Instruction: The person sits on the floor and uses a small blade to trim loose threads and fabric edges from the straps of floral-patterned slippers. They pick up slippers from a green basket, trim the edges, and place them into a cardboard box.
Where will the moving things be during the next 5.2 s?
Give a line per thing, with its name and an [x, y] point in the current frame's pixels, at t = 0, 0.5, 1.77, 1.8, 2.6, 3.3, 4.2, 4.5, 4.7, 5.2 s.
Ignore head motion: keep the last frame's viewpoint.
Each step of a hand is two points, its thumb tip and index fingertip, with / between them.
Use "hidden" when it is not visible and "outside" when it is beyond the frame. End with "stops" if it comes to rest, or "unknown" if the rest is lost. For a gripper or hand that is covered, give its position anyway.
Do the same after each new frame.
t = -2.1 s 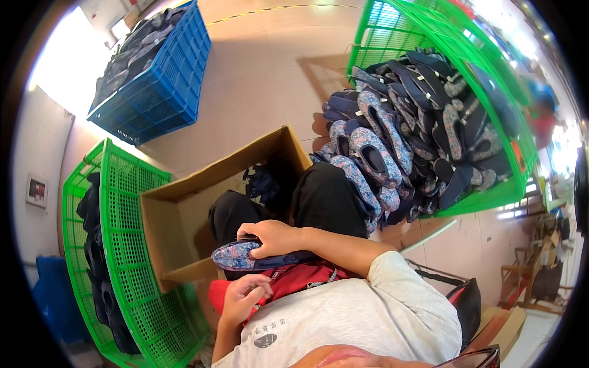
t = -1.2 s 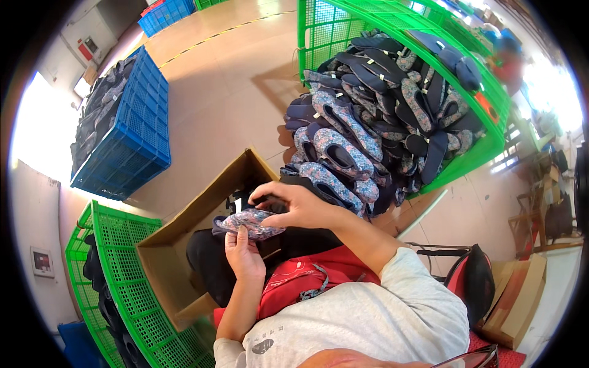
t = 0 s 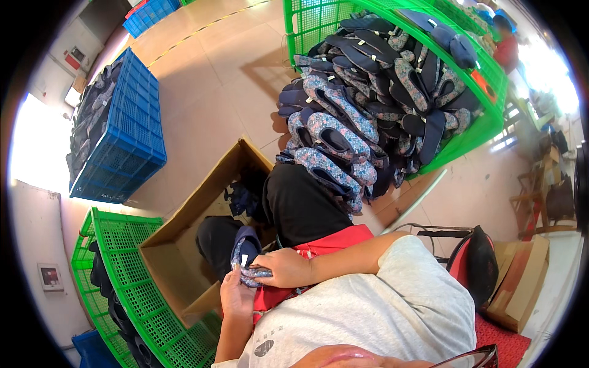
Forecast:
navy slipper with floral lining: [247, 260] [244, 257] [232, 263] [233, 264] [230, 270] [229, 270] [229, 266] [226, 263] [226, 262] [227, 268]
small black thread snips: hidden hidden [228, 235] [228, 235] [234, 247] [235, 243] [236, 258] [233, 256] [233, 256] [254, 235]
left hand: [234, 265]/[240, 265] [223, 269]/[223, 273] [236, 273]/[230, 273] [236, 273]/[231, 273] [229, 287]/[222, 288] [233, 276]/[219, 264] [207, 255]/[206, 257] [207, 253]/[204, 253] [209, 256]/[204, 251] [185, 276]/[174, 266]
right hand: [258, 280]/[256, 266] [237, 275]/[243, 266] [222, 250]/[227, 248] [222, 251]/[228, 248] [226, 258]/[229, 255] [231, 260]/[229, 254] [244, 262]/[231, 257] [240, 260]/[228, 255] [239, 260]/[228, 254] [255, 254]/[245, 251]

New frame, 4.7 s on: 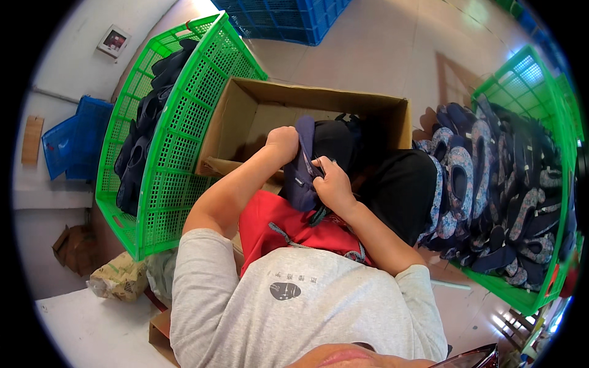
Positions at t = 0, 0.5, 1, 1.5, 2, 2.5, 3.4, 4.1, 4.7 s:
navy slipper with floral lining: [302, 166] [304, 172] [311, 176] [308, 175] [324, 174] [339, 178] [353, 174] [304, 146] [327, 138]
small black thread snips: [318, 169] [357, 176] [365, 177] hidden hidden hidden [393, 148] [376, 159] [383, 165]
left hand: [289, 145]/[289, 137] [263, 140]/[262, 123] [278, 133]/[281, 116] [269, 131]/[269, 119] [292, 144]/[294, 136] [318, 133]/[324, 150] [326, 138]/[340, 152] [249, 121]/[270, 109] [291, 120]/[324, 116]
right hand: [321, 178]/[316, 164] [340, 188]/[335, 178] [351, 183]/[348, 172] [345, 194]/[347, 193] [356, 177]/[354, 175] [351, 150]/[352, 155] [383, 141]/[375, 147] [367, 156]/[356, 157] [356, 163]/[360, 158]

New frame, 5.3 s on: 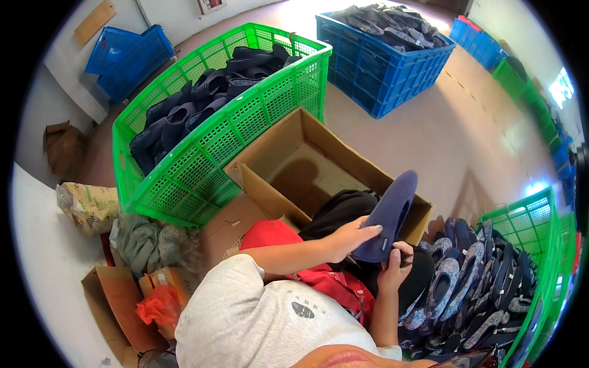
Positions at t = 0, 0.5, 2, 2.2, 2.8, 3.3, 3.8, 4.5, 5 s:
navy slipper with floral lining: [387, 219] [225, 66] hidden hidden hidden hidden hidden hidden hidden
navy slipper with floral lining: [442, 291] [442, 291] [440, 287] [437, 282] [449, 278] [357, 245] [319, 250] stops
small black thread snips: [405, 259] [402, 258] hidden hidden hidden [388, 259] [372, 259] [368, 264] [365, 263]
left hand: [380, 227]/[384, 223] [275, 118]/[290, 116] [356, 229]/[364, 226] [356, 229]/[365, 226] [358, 230]/[367, 226] [359, 238]/[371, 235] [352, 253]/[357, 249] stops
right hand: [396, 249]/[396, 247] [393, 253]/[394, 250] [428, 309]/[437, 312] [426, 305]/[434, 310] [452, 301]/[449, 304] [375, 260]/[380, 256] [360, 259]/[357, 257] [365, 269]/[366, 264] [365, 267]/[364, 265]

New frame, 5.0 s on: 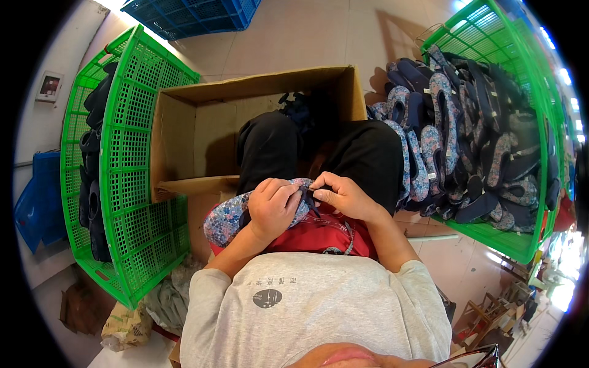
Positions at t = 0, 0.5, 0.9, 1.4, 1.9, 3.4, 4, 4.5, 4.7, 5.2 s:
small black thread snips: [313, 189] [313, 189] [329, 164] [354, 156] [335, 182] [311, 188] [308, 183] [308, 176] stops
right hand: [315, 194]/[314, 191] [315, 193]/[314, 192] [332, 166]/[328, 161] [327, 166]/[329, 157] [319, 195]/[324, 190] [315, 190]/[311, 190] [312, 186]/[308, 190] [307, 181]/[304, 186] stops

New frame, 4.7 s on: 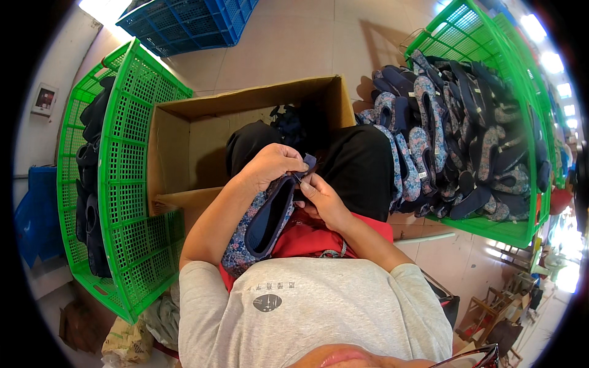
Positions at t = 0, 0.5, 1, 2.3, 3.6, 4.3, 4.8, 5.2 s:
navy slipper with floral lining: [264, 223] [264, 222] [263, 221] [268, 198] [276, 219] [260, 191] [261, 185] [261, 186]
small black thread snips: [303, 178] [303, 178] [302, 178] [303, 157] [306, 178] [308, 162] [299, 174] [297, 180]
left hand: [304, 167]/[301, 171] [305, 167]/[301, 171] [304, 167]/[301, 171] [280, 162]/[267, 132] [272, 210]/[274, 202] [265, 197]/[258, 169] [262, 157]/[256, 140] [245, 171]/[240, 163]
right hand: [303, 182]/[300, 188] [302, 183]/[298, 186] [301, 182]/[301, 187] [282, 182]/[298, 139] [304, 198]/[299, 196] [295, 178]/[290, 165] [283, 191]/[286, 179] [283, 189]/[288, 184]

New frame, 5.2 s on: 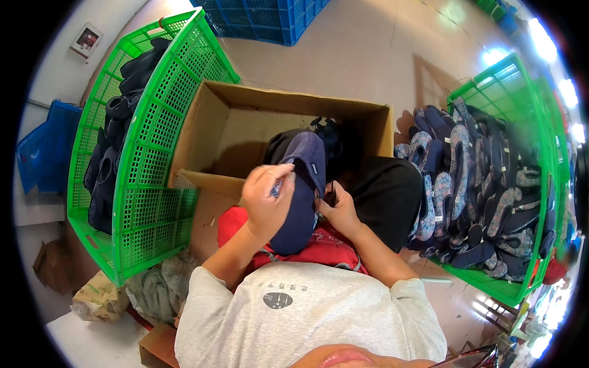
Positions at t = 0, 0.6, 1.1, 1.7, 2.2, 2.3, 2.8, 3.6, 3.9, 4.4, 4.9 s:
navy slipper with floral lining: [298, 191] [292, 197] [286, 183] [290, 185] [291, 187] [296, 189] [293, 178] [301, 169] [300, 172] [289, 174] [310, 195]
small black thread snips: [331, 195] [330, 199] [344, 200] [346, 202] [350, 196] [355, 192] [360, 188] [346, 191] [347, 191] [347, 196] [356, 198]
left hand: [290, 174]/[288, 165] [262, 181]/[255, 181] [249, 181]/[240, 186] [317, 191]/[319, 178] [330, 172]/[329, 172] [320, 171]/[318, 171] [288, 213]/[282, 213] [310, 191]/[306, 190] [316, 191]/[312, 185] [299, 177]/[289, 173] [319, 196]/[322, 189]
right hand: [315, 200]/[321, 197] [316, 201]/[325, 202] [324, 211]/[325, 196] [325, 213]/[327, 195] [331, 204]/[332, 192] [338, 200]/[336, 189] [348, 189]/[340, 180] [340, 191]/[324, 191] [337, 192]/[324, 199] [341, 202]/[333, 188] [335, 207]/[337, 190]

